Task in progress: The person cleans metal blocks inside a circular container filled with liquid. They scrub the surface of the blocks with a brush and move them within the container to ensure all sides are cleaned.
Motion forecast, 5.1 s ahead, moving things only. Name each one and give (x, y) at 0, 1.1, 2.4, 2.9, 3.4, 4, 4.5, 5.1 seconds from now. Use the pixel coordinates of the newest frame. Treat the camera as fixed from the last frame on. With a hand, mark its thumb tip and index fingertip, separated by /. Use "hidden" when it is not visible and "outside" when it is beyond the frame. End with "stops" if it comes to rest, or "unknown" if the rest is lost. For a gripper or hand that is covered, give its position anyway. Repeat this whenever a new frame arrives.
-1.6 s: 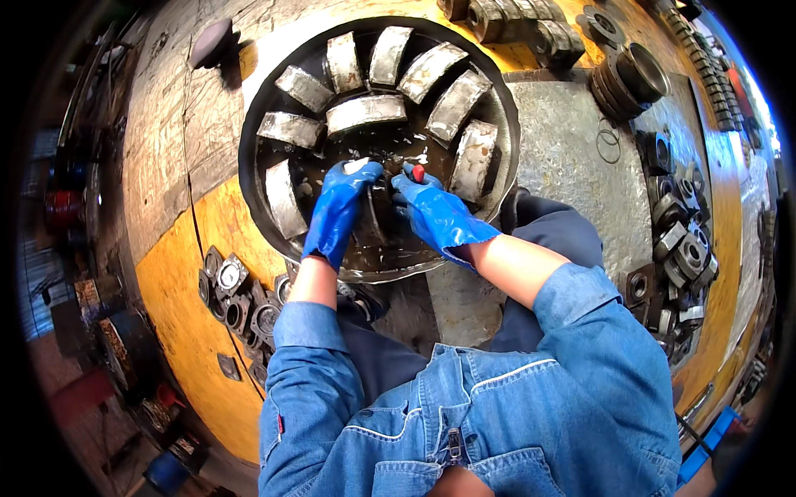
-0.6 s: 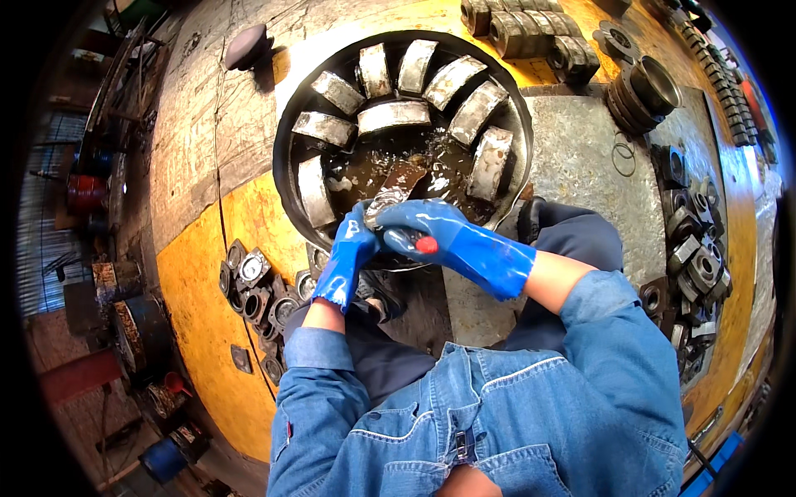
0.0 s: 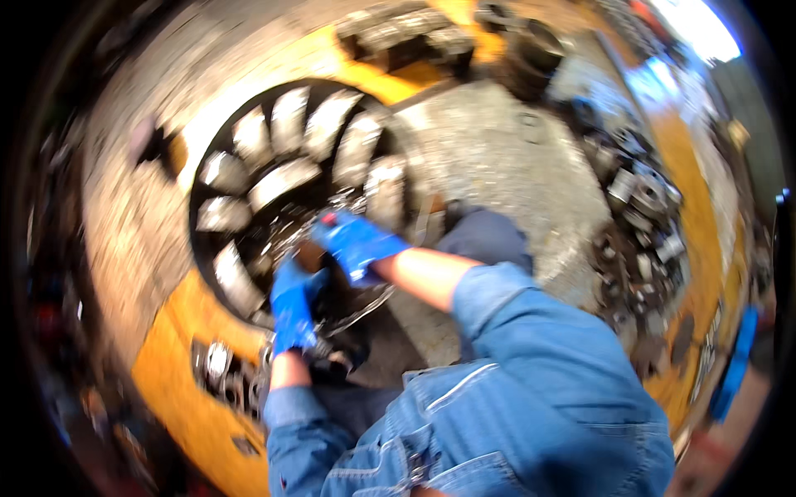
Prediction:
brush with red-tipped black handle: (326, 224) (318, 220) (324, 197) (316, 222) (325, 214) (312, 213) (303, 230) (308, 197)
left hand: (324, 271)/(301, 256) (318, 265)/(300, 245) (321, 293)/(290, 284) stops
right hand: (321, 247)/(316, 231) (306, 227)/(306, 217) (312, 212)/(322, 215) (309, 225)/(317, 219) (330, 219)/(330, 209) (305, 229)/(314, 226) (300, 242)/(302, 233) (301, 207)/(309, 207)

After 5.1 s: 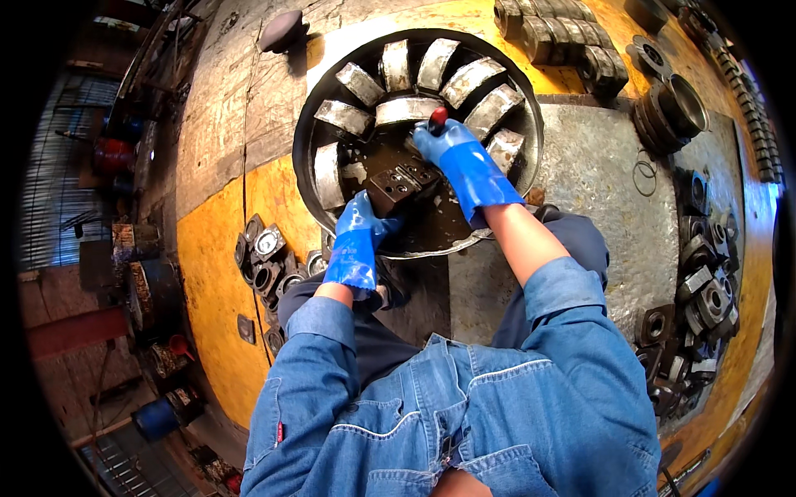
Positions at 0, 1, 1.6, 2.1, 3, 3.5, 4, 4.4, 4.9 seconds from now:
brush with red-tipped black handle: (430, 130) (446, 183) (426, 140) (442, 149) (454, 138) (413, 143) (417, 156) (443, 176) (418, 136)
right hand: (421, 135)/(427, 140) (445, 192)/(453, 188) (405, 154)/(409, 154) (444, 160)/(445, 154) (439, 151)/(447, 152) (404, 150)/(407, 151) (404, 165)/(401, 159) (444, 189)/(451, 188) (413, 136)/(416, 142)

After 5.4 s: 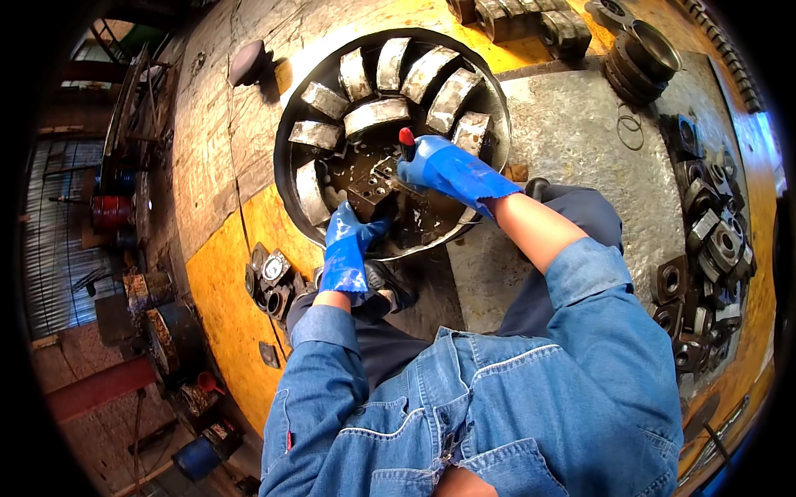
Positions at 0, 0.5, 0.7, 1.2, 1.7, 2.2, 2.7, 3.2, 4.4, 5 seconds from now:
dark metal block with curved side: (377, 189) (384, 182) (387, 176) (376, 186) (386, 192) (405, 210) (403, 198) (410, 223) (415, 227) (411, 231)
brush with red-tipped black handle: (405, 154) (427, 135) (439, 124) (426, 125) (426, 125) (426, 125) (426, 125) hidden hidden hidden
left hand: (387, 219)/(363, 202) (390, 215)/(363, 201) (395, 205)/(382, 196) (395, 200)/(396, 199) (383, 203)/(387, 213) (380, 190)/(385, 176) (372, 169)/(390, 161) (396, 205)/(384, 172) (362, 198)/(385, 176) (364, 206)/(384, 182)
right hand: (404, 163)/(416, 166) (418, 143)/(428, 143) (426, 121)/(432, 125) (400, 194)/(408, 191) (424, 230)/(398, 236) (390, 191)/(397, 203) (362, 198)/(400, 192) (359, 226)/(390, 207) (388, 210)/(413, 193) (387, 219)/(413, 198)

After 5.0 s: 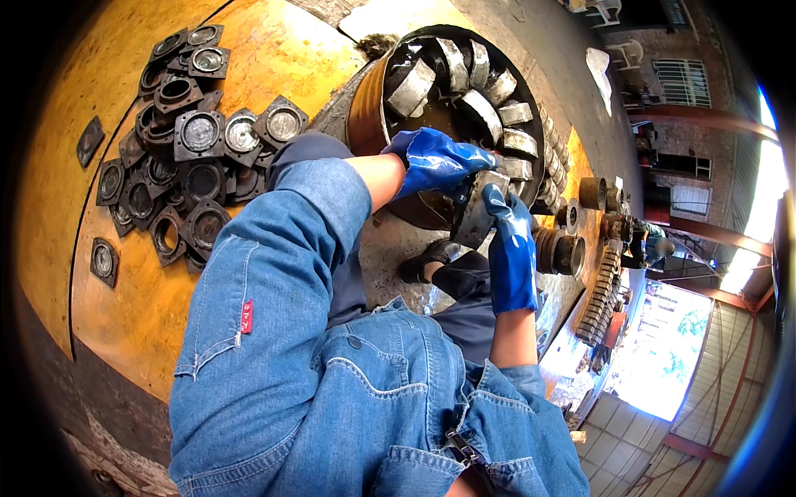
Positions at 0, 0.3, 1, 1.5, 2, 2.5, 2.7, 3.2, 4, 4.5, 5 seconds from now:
left hand: (488, 167)/(494, 168) (487, 169)/(495, 168) (482, 170)/(493, 166) (471, 168)/(492, 164) (474, 162)/(487, 158) (481, 162)/(489, 155) (476, 159)/(484, 154) (478, 164)/(492, 161) stops

